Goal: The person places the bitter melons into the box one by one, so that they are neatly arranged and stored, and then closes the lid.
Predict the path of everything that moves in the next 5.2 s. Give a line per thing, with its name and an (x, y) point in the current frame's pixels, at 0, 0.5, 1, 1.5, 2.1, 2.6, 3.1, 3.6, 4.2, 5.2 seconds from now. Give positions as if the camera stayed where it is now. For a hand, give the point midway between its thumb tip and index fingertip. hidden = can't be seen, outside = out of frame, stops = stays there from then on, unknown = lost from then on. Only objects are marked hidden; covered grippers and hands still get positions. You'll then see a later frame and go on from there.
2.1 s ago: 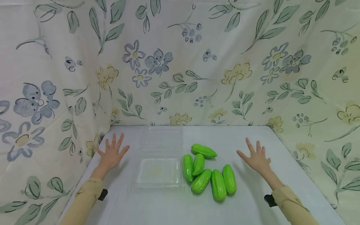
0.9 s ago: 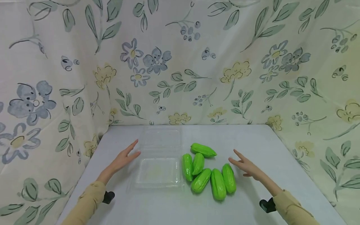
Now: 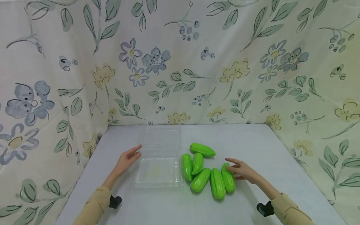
green bitter melon: (228, 178) (228, 178) (228, 178) (228, 178) (229, 179) (229, 176) (229, 172) (229, 169) (224, 163) (208, 159)
right hand: (227, 165) (224, 168) (225, 168) (225, 169) (226, 169) (227, 167) (229, 163) (229, 159) (226, 153) (211, 148)

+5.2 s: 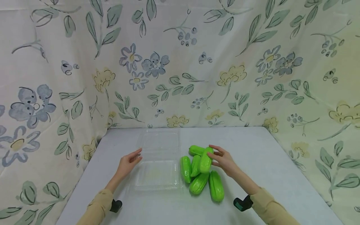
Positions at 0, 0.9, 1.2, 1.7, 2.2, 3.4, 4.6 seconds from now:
green bitter melon: (206, 161) (189, 160) (184, 161) (178, 161) (167, 165) (151, 170) (142, 173)
right hand: (209, 150) (191, 150) (186, 151) (180, 151) (170, 154) (153, 160) (142, 166)

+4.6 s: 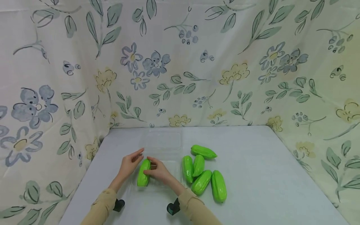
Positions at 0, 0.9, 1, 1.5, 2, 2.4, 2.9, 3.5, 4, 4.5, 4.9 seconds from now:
right hand: (144, 165) (140, 167) (141, 167) (141, 167) (144, 165) (144, 165) (146, 164) (147, 165) (153, 164) (167, 160) (180, 158)

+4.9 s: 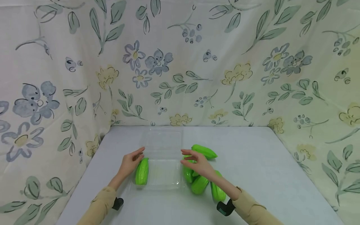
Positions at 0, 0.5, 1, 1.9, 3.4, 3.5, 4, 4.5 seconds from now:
green bitter melon: (218, 186) (218, 186) (218, 186) (218, 186) (218, 187) (218, 187) (218, 187) (220, 179)
right hand: (181, 158) (198, 152) (210, 159) (214, 173) (214, 177) (214, 177) (215, 176) (219, 169)

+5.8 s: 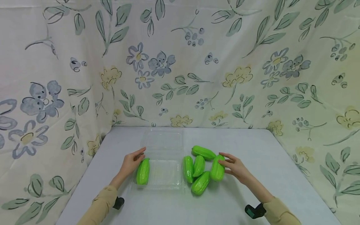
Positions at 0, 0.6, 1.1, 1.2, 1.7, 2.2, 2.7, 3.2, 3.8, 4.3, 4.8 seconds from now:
green bitter melon: (218, 168) (214, 166) (208, 162) (207, 162) (200, 163) (192, 162) (182, 164) (174, 164) (167, 166) (162, 168) (159, 171)
right hand: (220, 158) (216, 156) (211, 152) (210, 152) (203, 152) (194, 152) (184, 153) (177, 153) (169, 156) (165, 158) (160, 162)

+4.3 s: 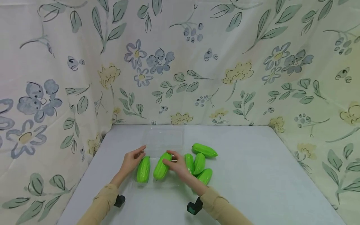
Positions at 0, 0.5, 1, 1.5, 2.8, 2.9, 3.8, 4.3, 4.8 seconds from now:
green bitter melon: (162, 166) (159, 169) (157, 170) stops
right hand: (164, 157) (160, 160) (157, 161) (154, 161) (155, 161) (156, 161) (156, 158) (167, 156) (178, 159)

